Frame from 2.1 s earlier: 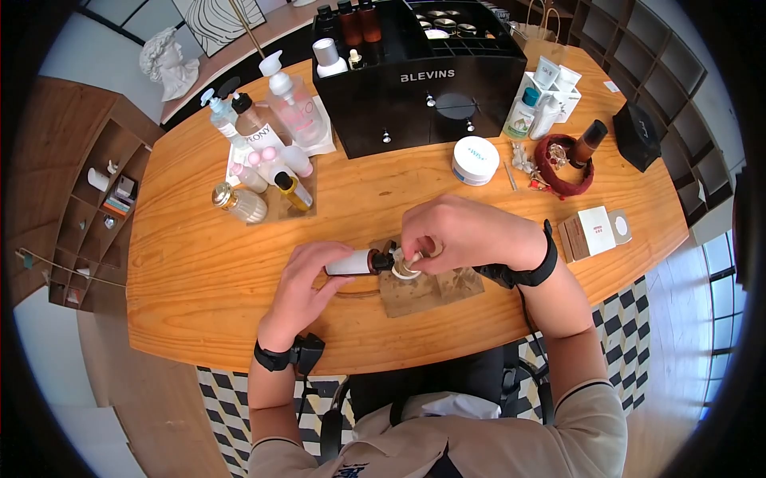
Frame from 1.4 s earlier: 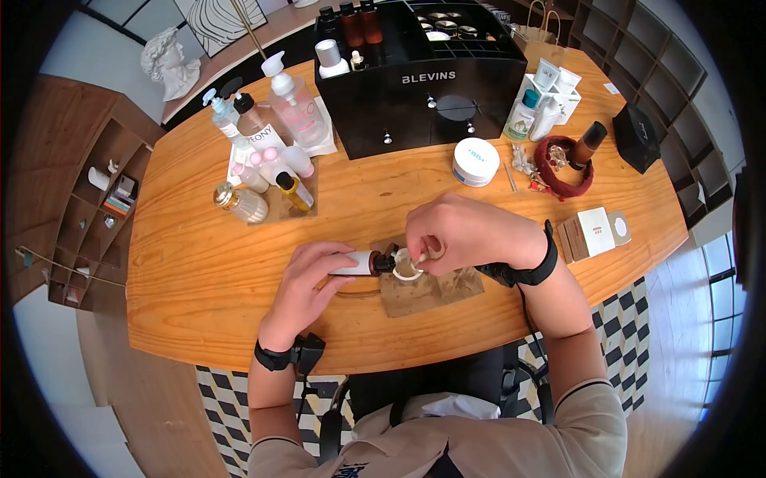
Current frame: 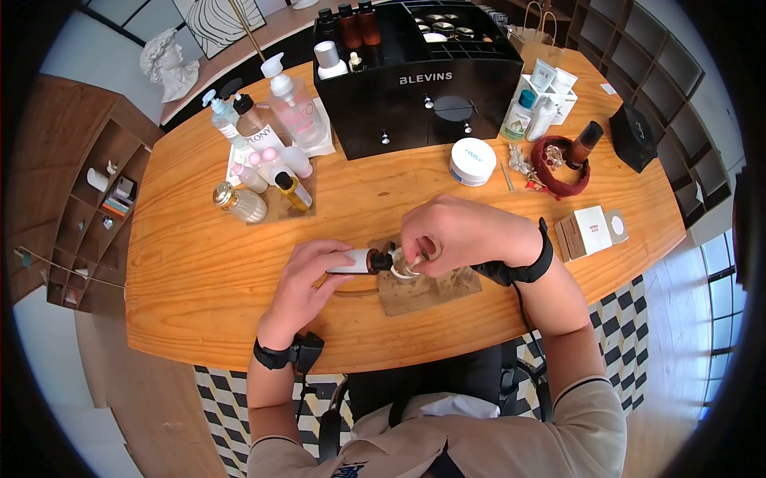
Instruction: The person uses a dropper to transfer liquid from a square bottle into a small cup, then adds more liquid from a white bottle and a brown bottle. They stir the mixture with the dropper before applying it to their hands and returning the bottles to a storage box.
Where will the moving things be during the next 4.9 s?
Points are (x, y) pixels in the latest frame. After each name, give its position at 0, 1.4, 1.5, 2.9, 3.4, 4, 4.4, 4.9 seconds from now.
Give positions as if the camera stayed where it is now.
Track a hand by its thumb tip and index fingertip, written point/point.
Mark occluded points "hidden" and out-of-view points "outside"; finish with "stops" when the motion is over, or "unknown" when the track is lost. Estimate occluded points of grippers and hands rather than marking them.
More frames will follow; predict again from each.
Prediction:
brown bottle with white label and black flip cap: (358, 262) (356, 261) (357, 259) (360, 266) (360, 263) (359, 262) (341, 251) (312, 237)
left hand: (345, 278)/(344, 256) (342, 276)/(348, 257) (342, 277)/(347, 257) (347, 280)/(346, 261) (346, 281)/(351, 263) (344, 278)/(352, 259) (344, 272)/(335, 238) (323, 258)/(304, 216)

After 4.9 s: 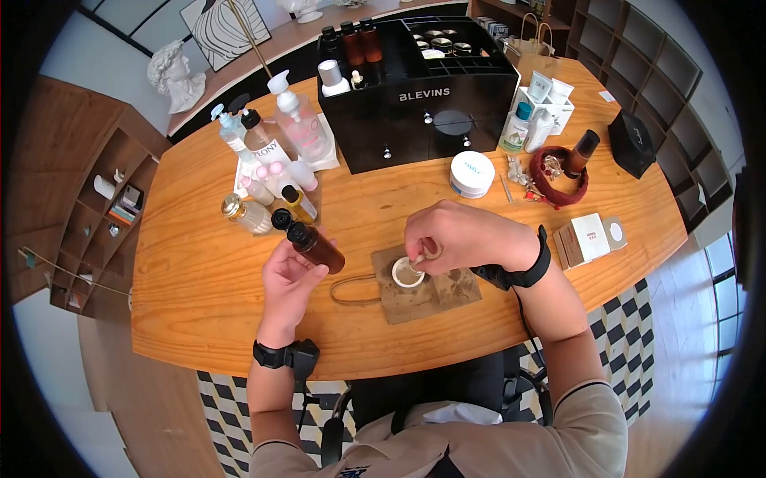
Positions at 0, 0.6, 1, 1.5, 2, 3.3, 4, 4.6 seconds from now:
brown bottle with white label and black flip cap: (317, 247) (360, 280) stops
left hand: (327, 267)/(310, 227) (362, 299)/(344, 253) (360, 296)/(357, 271) (358, 297)/(360, 267) (359, 296)/(353, 273) (357, 292)/(353, 267) (357, 293)/(357, 269) (359, 295)/(358, 270)
right hand: (420, 266)/(422, 256) (417, 264)/(419, 255) (417, 265)/(418, 256) (416, 263)/(414, 255) (421, 274)/(422, 266) (425, 275)/(424, 267) (434, 258)/(435, 250) (426, 266)/(426, 259)

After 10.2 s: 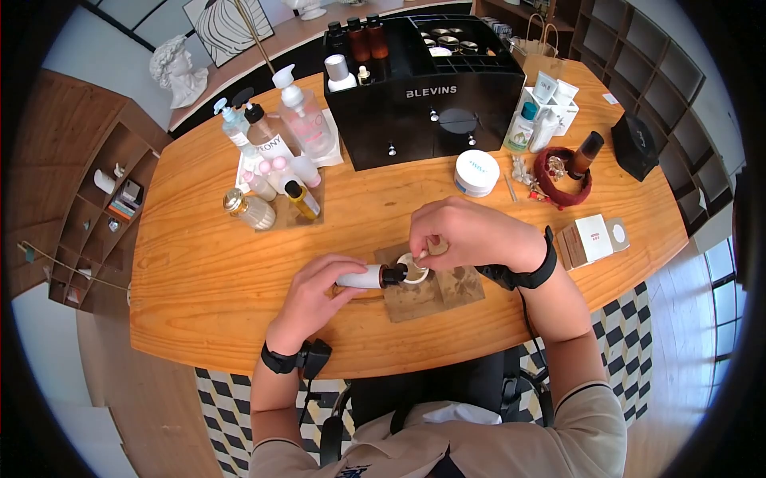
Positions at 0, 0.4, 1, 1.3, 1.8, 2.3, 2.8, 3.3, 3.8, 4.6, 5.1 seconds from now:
brown bottle with white label and black flip cap: (367, 276) (364, 273) (364, 271) (361, 269) (323, 242) (329, 256) (365, 271) (368, 267) (371, 267) (369, 264) (367, 263)
left hand: (359, 289)/(361, 267) (359, 287)/(360, 266) (355, 287)/(360, 267) (353, 283)/(356, 253) (321, 256)/(318, 221) (336, 273)/(321, 239) (363, 283)/(365, 246) (360, 279)/(377, 254) stops

